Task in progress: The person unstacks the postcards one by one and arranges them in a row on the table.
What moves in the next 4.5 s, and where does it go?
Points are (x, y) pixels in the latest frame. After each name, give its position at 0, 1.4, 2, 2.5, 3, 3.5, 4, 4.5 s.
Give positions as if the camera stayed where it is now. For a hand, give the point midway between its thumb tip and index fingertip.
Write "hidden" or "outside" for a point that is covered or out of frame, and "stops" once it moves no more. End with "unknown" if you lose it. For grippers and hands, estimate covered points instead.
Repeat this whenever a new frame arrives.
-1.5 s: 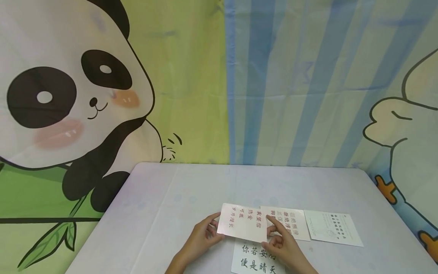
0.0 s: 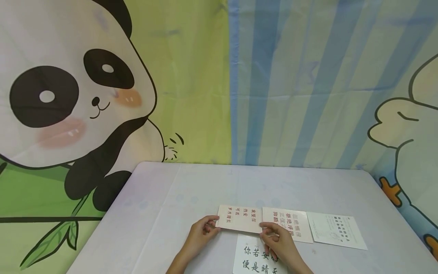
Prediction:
left hand: (218, 226) (218, 227) (220, 228) (225, 232) (231, 238) (233, 247) (235, 253) (236, 253)
right hand: (257, 231) (257, 234) (258, 234) (263, 240) (270, 246) (281, 251) (284, 256) (281, 258)

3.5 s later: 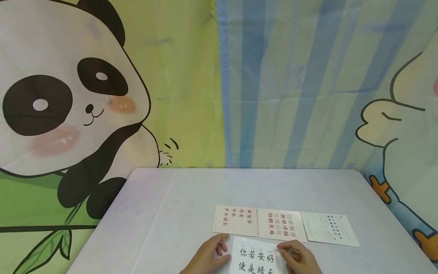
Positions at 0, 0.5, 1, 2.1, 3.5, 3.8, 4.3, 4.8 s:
white postcard with black calligraphy: (257, 259) (257, 259) (256, 260) (254, 256) (250, 242) (247, 240) (241, 237) (233, 235)
left hand: (229, 249) (231, 255) (232, 256) (231, 252) (229, 242) (226, 242) (221, 240) (214, 236)
right hand: (276, 251) (280, 256) (277, 258) (280, 259) (274, 248) (269, 248) (262, 246) (254, 243)

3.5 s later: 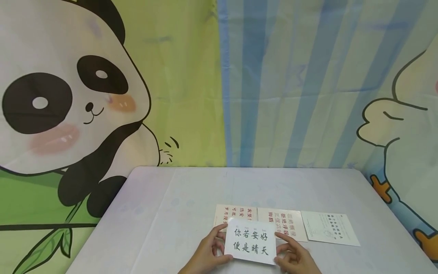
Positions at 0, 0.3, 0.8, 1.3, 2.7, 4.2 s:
white postcard with black calligraphy: (250, 241) (247, 239) (241, 236) (233, 234) (215, 227) (199, 222)
left hand: (229, 241) (226, 241) (221, 239) (214, 235) (196, 229) (182, 226)
right hand: (274, 248) (269, 247) (263, 245) (255, 242) (233, 236) (218, 232)

